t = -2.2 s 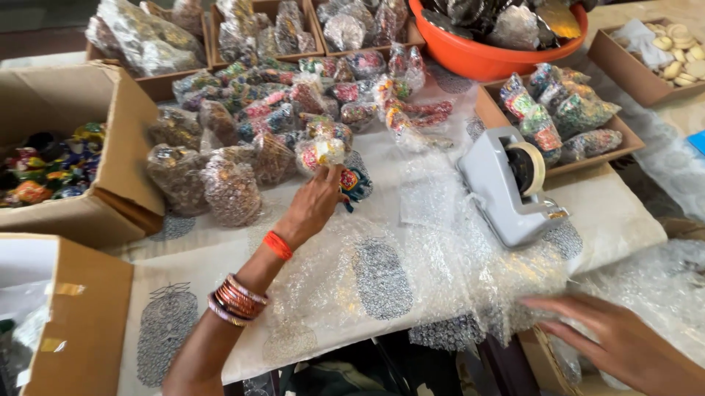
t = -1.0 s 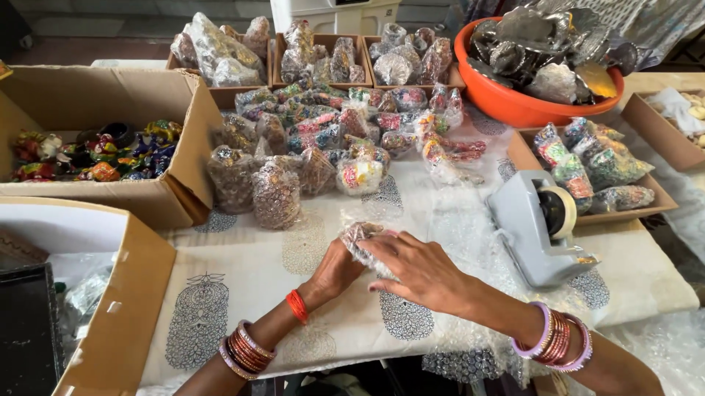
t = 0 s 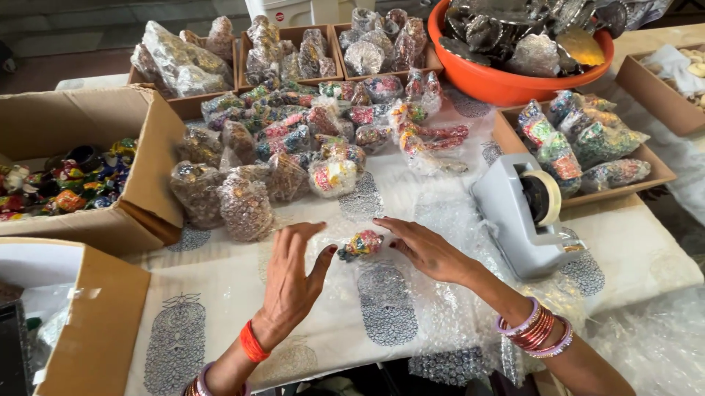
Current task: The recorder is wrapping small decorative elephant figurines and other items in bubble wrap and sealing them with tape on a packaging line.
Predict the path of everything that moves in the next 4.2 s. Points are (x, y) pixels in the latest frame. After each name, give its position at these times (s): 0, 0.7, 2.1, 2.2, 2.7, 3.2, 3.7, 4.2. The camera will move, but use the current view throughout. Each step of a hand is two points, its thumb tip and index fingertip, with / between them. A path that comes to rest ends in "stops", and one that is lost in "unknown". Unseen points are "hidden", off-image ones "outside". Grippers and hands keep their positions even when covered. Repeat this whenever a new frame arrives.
small colorful painted figurine: (361, 245) (361, 245) (347, 224) (347, 228) (348, 232) (354, 236) (344, 255) (346, 257)
small clear bubble wrap sheet: (359, 251) (368, 262) (356, 222) (355, 226) (357, 216) (358, 218) (338, 258) (341, 254)
left hand: (330, 251)/(319, 224) (343, 266)/(325, 226) (339, 209)/(353, 204) (343, 215)/(346, 205) (361, 243)/(348, 213) (345, 252)/(349, 216) (335, 237)/(347, 226) (335, 218)/(340, 203)
right hand: (392, 254)/(376, 218) (410, 243)/(399, 227) (392, 234)/(370, 228) (381, 239)/(370, 233) (382, 247)/(374, 235) (373, 246)/(365, 232) (369, 246)/(363, 236) (366, 247)/(365, 235)

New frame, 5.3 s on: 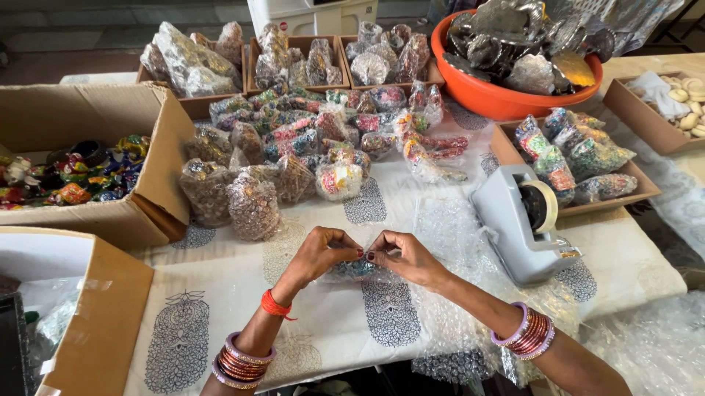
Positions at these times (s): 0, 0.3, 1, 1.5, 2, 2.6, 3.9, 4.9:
small clear bubble wrap sheet: (359, 262) (359, 261) (348, 265) (350, 263) (352, 269) (364, 268) (370, 264) (375, 256)
left hand: (355, 256)/(358, 253) (355, 249)/(358, 249) (353, 245)/(356, 240) (355, 218)/(361, 210) (360, 232)/(361, 232) (357, 262)/(365, 244) (358, 293)/(361, 274) (372, 271)/(363, 256)
right hand: (370, 260)/(370, 257) (374, 257)/(370, 253) (372, 277)/(357, 256) (380, 266)/(356, 250) (378, 268)/(357, 255) (377, 270)/(366, 259) (388, 268)/(385, 266) (440, 253)/(424, 247)

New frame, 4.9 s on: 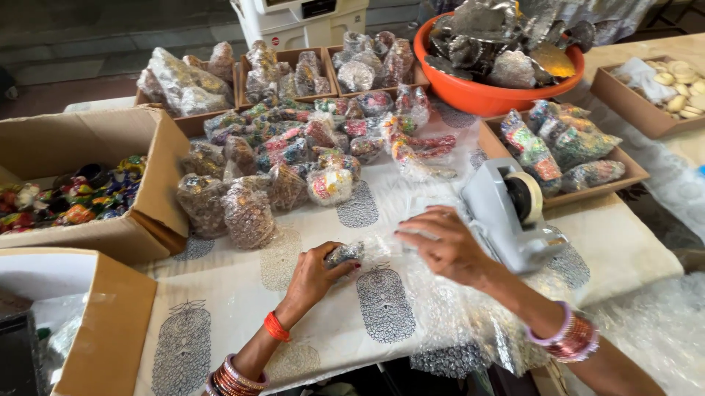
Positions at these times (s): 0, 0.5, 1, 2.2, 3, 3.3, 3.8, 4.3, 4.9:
small clear bubble wrap sheet: (357, 252) (368, 257) (362, 260) (363, 258) (352, 257) (353, 255) (345, 255) stops
strip of clear tape: hidden (552, 228) (550, 230) (555, 247) (513, 278) (381, 276) (356, 263) (352, 259) (351, 259)
right hand: (416, 243)/(400, 238) (568, 226)/(565, 212) (564, 229)/(556, 223) (565, 254)/(558, 255) (527, 281)/(521, 273) (391, 289)/(389, 285) (365, 272)/(361, 265) (360, 272)/(358, 260) (357, 271)/(365, 256)

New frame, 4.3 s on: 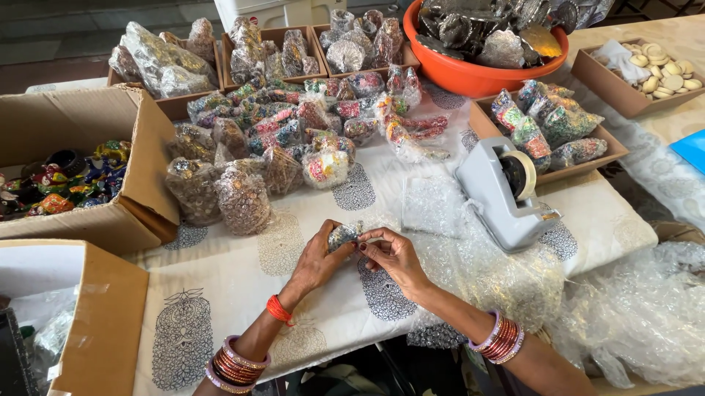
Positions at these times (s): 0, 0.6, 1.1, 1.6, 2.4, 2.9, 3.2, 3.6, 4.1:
small colorful painted figurine: (343, 236) (345, 237) (345, 239) (327, 239) (308, 216) (332, 230) (334, 240) (334, 247) (330, 247)
small clear bubble wrap sheet: (347, 234) (351, 235) (349, 236) (331, 236) (312, 195) (332, 210) (333, 221) (334, 232) (325, 239)
left hand: (352, 247)/(342, 235) (351, 248)/(342, 236) (347, 249)/(342, 236) (331, 234)/(332, 234) (284, 209)/(296, 203) (314, 225)/(314, 215) (327, 228)/(321, 218) (322, 228)/(328, 227) (319, 227)/(317, 213)
right hand: (364, 252)/(362, 240) (362, 252)/(368, 237) (358, 249)/(362, 239) (346, 241)/(354, 225) (340, 226)/(347, 197) (327, 207)/(329, 189) (328, 218)/(327, 187) (336, 215)/(331, 201) (327, 220)/(317, 208)

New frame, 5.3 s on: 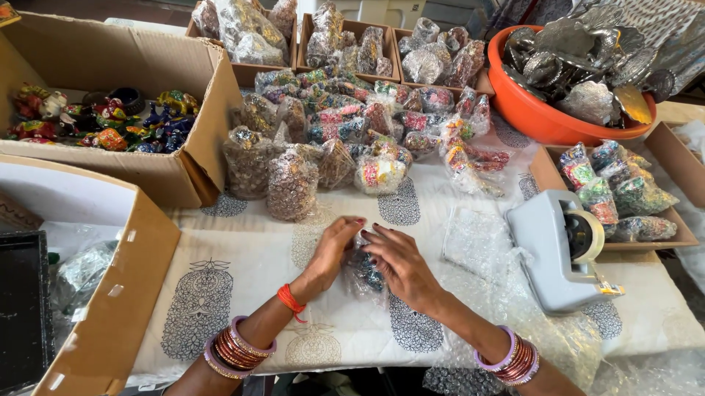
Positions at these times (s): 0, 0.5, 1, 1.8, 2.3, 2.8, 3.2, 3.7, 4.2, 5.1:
small colorful painted figurine: (368, 267) (370, 266) (359, 249) (371, 248) (369, 249) (368, 243) (368, 251) (387, 243) (390, 248) (380, 237)
small clear bubble wrap sheet: (366, 265) (367, 264) (359, 249) (370, 247) (369, 249) (370, 243) (368, 249) (386, 240) (389, 243) (380, 234)
left hand: (354, 226)/(359, 224) (365, 232)/(370, 230) (353, 224)/(353, 213) (354, 222)/(360, 220) (363, 229)/(373, 225) (356, 223)/(367, 223) (360, 226)/(371, 232) (373, 245)/(378, 220) (378, 248)/(378, 227) (375, 244)/(372, 216)
right hand: (374, 264)/(366, 249) (398, 257)/(392, 214) (395, 254)/(398, 226) (372, 280)/(364, 265) (383, 264)/(376, 253) (373, 273)/(370, 257) (381, 253)/(377, 246) (401, 238)/(397, 237) (422, 230)/(406, 225) (412, 245)/(411, 242)

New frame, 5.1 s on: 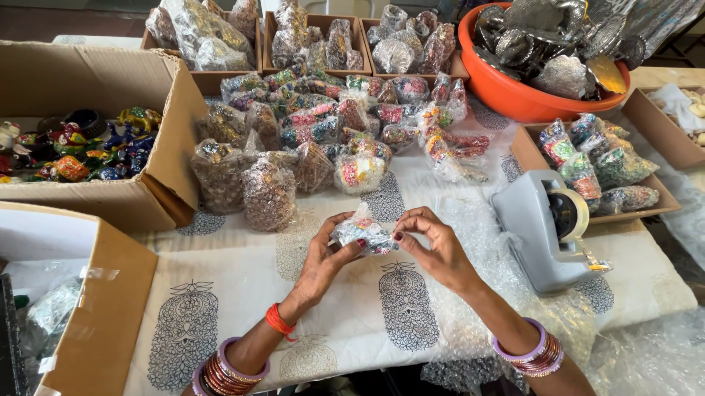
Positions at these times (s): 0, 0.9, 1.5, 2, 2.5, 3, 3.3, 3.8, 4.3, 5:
small colorful painted figurine: (365, 236) (355, 247) (368, 254) (379, 295) (375, 290) (377, 286) (376, 283) (378, 283) (369, 264) (364, 266)
small clear bubble wrap sheet: (363, 233) (355, 244) (369, 252) (380, 294) (377, 289) (379, 285) (378, 283) (379, 280) (368, 262) (364, 262)
strip of clear tape: (392, 236) (424, 197) (411, 205) (394, 220) (384, 229) (391, 230) (387, 230) (389, 232) (417, 208) (375, 267)
left hand: (360, 244)/(355, 215) (363, 264)/(355, 226) (361, 252)/(362, 234) (379, 287)/(386, 262) (383, 295)/(383, 240) (380, 291)/(391, 247) (381, 289)/(387, 236) (381, 292)/(390, 243) (366, 257)/(365, 237) (362, 252)/(365, 243)
right hand: (397, 241)/(396, 238) (422, 192)/(427, 192) (419, 207)/(413, 207) (397, 218)/(397, 213) (388, 228)/(388, 224) (397, 223)/(391, 224) (390, 230)/(388, 229) (394, 228)/(389, 230) (422, 211)/(417, 207) (383, 291)/(386, 280)

